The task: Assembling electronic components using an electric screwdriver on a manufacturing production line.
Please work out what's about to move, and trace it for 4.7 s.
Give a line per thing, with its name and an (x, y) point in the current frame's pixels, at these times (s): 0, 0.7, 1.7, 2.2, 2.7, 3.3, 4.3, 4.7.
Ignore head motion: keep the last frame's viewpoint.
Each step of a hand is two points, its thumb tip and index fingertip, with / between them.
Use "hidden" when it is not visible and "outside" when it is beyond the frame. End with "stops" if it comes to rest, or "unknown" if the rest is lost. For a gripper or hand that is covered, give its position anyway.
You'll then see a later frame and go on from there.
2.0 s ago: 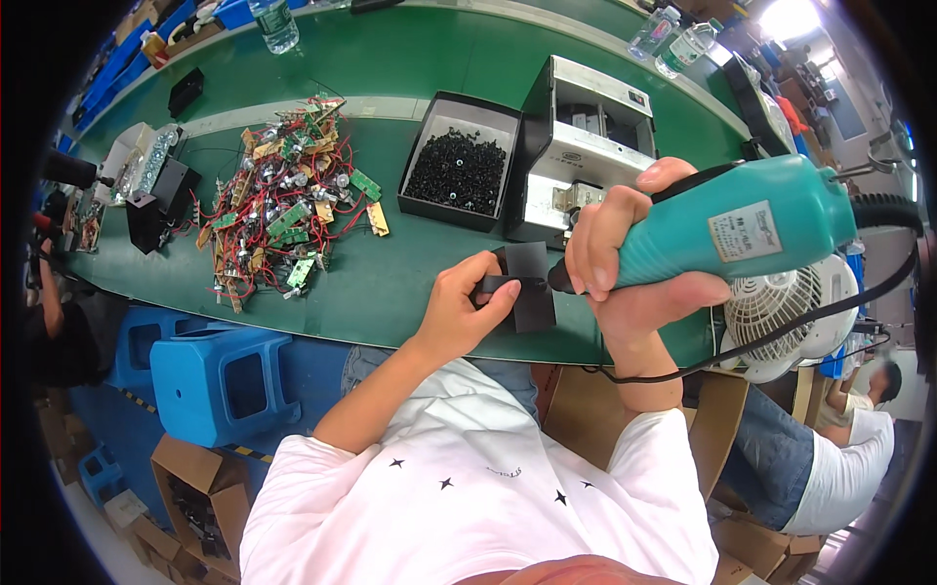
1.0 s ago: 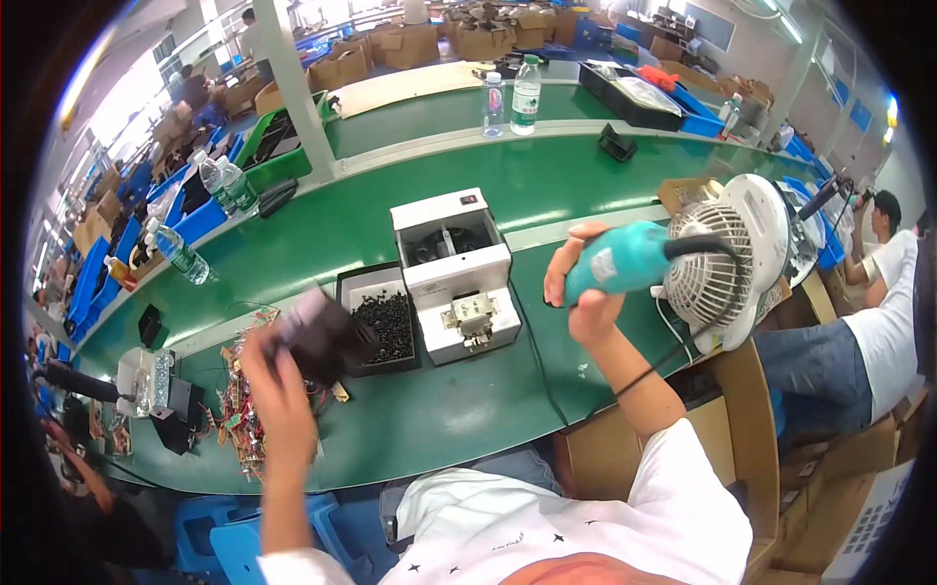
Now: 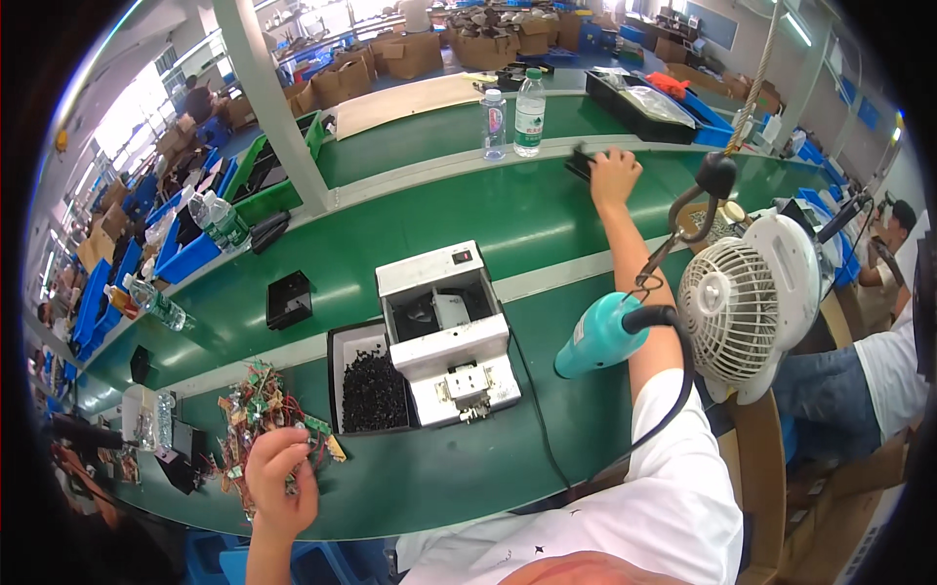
teal electric screwdriver: (600, 335) (600, 335) (600, 335) (600, 335) (561, 340) hidden (484, 400) (508, 414)
black plastic housing with bracket: (587, 165) (345, 387) (367, 437) (387, 498) (438, 456) (446, 461) (455, 456) (428, 449)
left hand: (305, 461)/(303, 444) (381, 389)/(319, 388) (369, 435)/(360, 441) (387, 503)/(373, 507) (434, 461)/(421, 472) (439, 468)/(423, 479) (441, 468)/(425, 475) (443, 475)/(431, 468)
right hand: (603, 161)/(606, 160) (395, 323)/(425, 332) (406, 474)/(365, 364) (593, 360)/(544, 295) (526, 423)/(488, 297) unknown

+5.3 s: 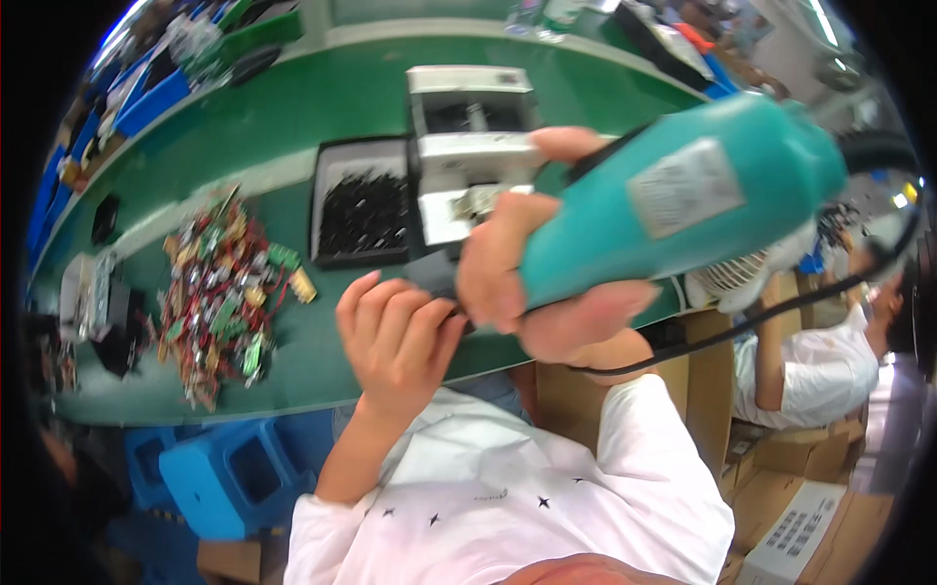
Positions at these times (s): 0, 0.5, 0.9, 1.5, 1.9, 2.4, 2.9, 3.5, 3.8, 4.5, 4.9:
teal electric screwdriver: (659, 205) (583, 223) (531, 191) (775, 203) (650, 156) (666, 146) (658, 184) stops
black plastic housing with bracket: (433, 278) (442, 303) (444, 306) (345, 317) (307, 72) (107, 178) stops
left hand: (455, 311)/(449, 308) (475, 326)/(442, 259) (479, 327)/(442, 260) (373, 349)/(320, 285) (278, 58)/(281, 58) (284, 51)/(268, 48) (434, 348)/(414, 359) (535, 314)/(512, 316) (513, 286)/(487, 294) stops
right hand: (669, 305)/(519, 113) (695, 269)/(544, 101) (601, 260)/(473, 136) (725, 249)/(658, 123) (584, 170)/(642, 135) (627, 163)/(646, 122) (616, 140)/(602, 132) (595, 124)/(599, 142) (592, 124)/(596, 144) (583, 132)/(592, 153) (582, 131)/(590, 152)

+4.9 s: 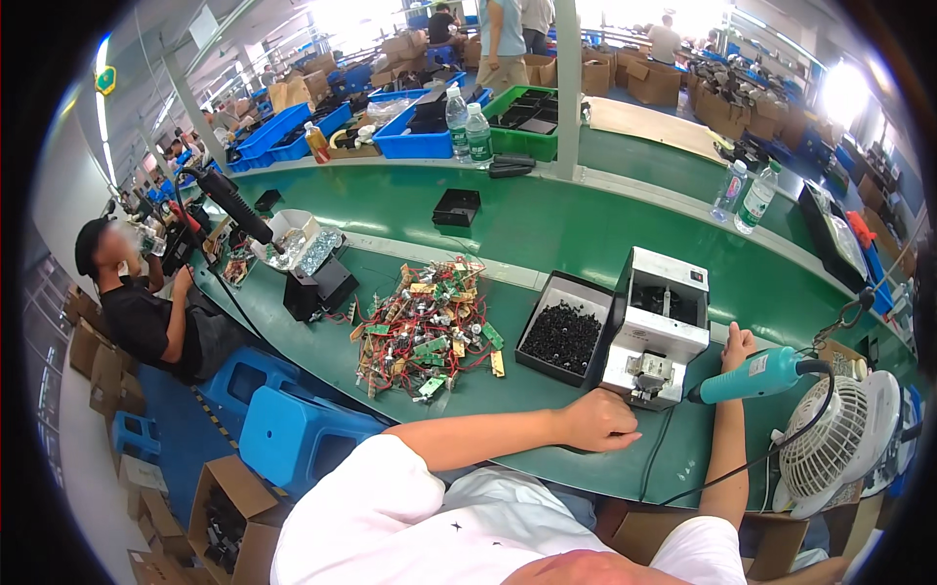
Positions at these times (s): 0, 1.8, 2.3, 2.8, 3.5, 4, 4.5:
black plastic housing with bracket: (824, 320) (824, 320) (824, 320) (824, 320) (824, 320) (824, 320) (795, 280)
right hand: (737, 324)/(737, 344) (736, 324)/(737, 345) (736, 324)/(737, 344) (734, 323)/(736, 344) (727, 325)/(728, 339) (781, 302)/(789, 302) (791, 273)/(802, 260)

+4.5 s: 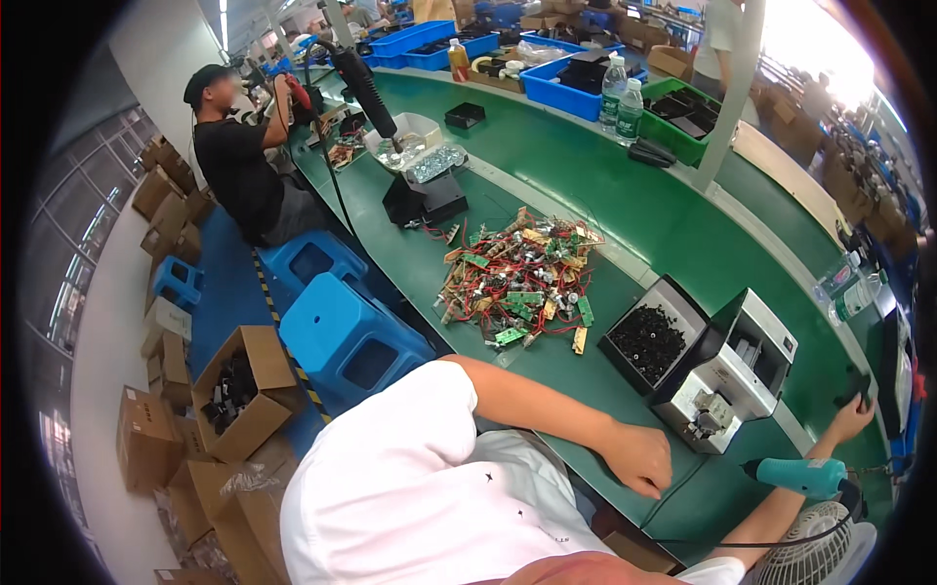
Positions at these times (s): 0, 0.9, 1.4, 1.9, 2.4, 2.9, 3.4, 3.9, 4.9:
teal electric screwdriver: (796, 475) (796, 475) (796, 475) (804, 458) (792, 421) (788, 436) (787, 434) (786, 459) (775, 433)
black plastic housing with bracket: (854, 389) (817, 355) (779, 379) (652, 443) (651, 437) (650, 437) (656, 431) (661, 433) (648, 440)
left hand: (655, 490)/(652, 479) (761, 358)/(767, 362) (713, 378)/(708, 382) (626, 450)/(615, 450) (630, 441)/(614, 444) (629, 441)/(613, 441) (650, 430)/(646, 428) (655, 460)/(658, 450) (640, 470)/(664, 420)
right hand: (852, 380)/(866, 374) (772, 374)/(801, 342) (815, 428)/(812, 374) (800, 473)/(814, 404) (792, 452)/(804, 363) (804, 484)/(800, 363) (807, 480)/(799, 360) (802, 508)/(812, 382) (786, 484)/(780, 363)

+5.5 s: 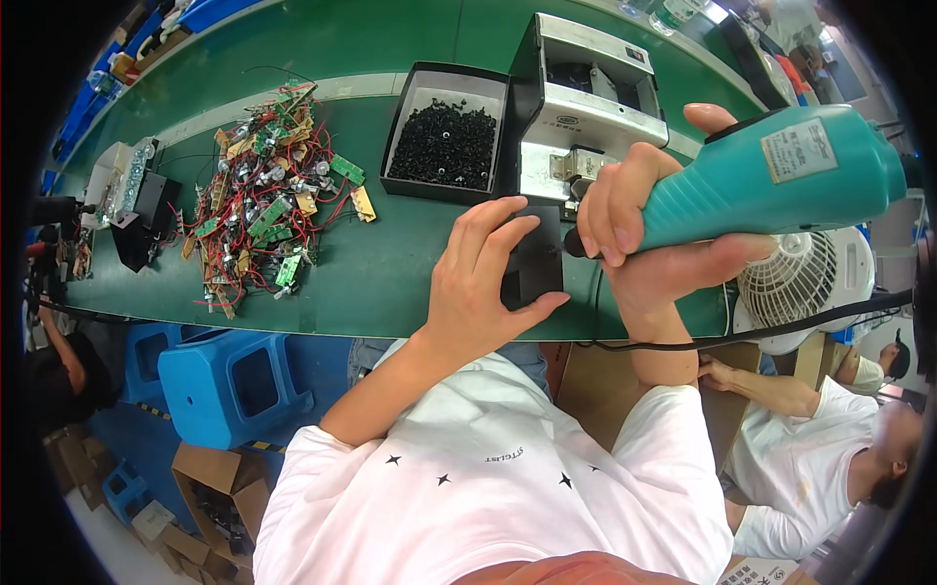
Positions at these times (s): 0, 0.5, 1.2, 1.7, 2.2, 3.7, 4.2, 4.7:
teal electric screwdriver: (747, 181) (753, 172) (764, 195) (767, 207) (757, 194) (838, 208) (802, 164) (785, 179)
black plastic housing with bracket: (534, 260) (529, 259) (516, 255) (515, 266) (512, 267) (363, 12) outside outside
left hand: (550, 290)/(537, 222) (547, 296)/(537, 242) (537, 295)/(529, 258) (537, 293)/(525, 266) (536, 292)/(522, 268) outside unknown
right hand: (803, 270)/(677, 82) (757, 233)/(626, 91) (801, 270)/(776, 141) (811, 286)/(799, 161) (808, 247)/(772, 139) (686, 134)/(734, 115) (675, 132)/(725, 124) (692, 169)/(728, 147)

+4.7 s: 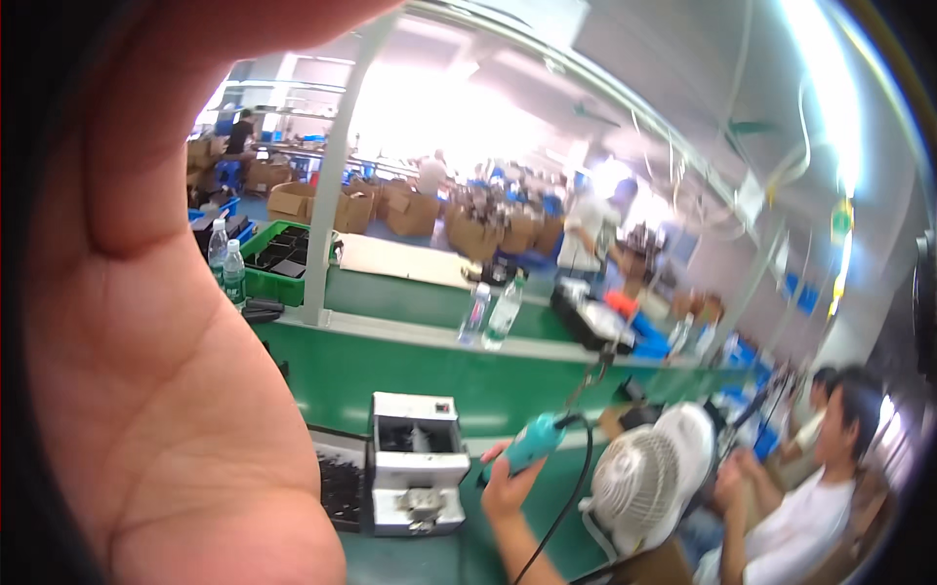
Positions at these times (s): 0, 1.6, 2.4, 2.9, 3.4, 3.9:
teal electric screwdriver: (524, 448) (558, 458) stops
black plastic housing with bracket: (631, 389) (631, 389) (631, 389) (631, 389) (550, 358) (615, 461)
left hand: (379, 228)/(280, 12) (444, 574)/(422, 572) unknown
right hand: (505, 456)/(531, 426) (463, 419)/(461, 420) (459, 419)/(457, 419) (524, 392)/(536, 379) (549, 379)/(559, 378) (461, 385)/(414, 420)

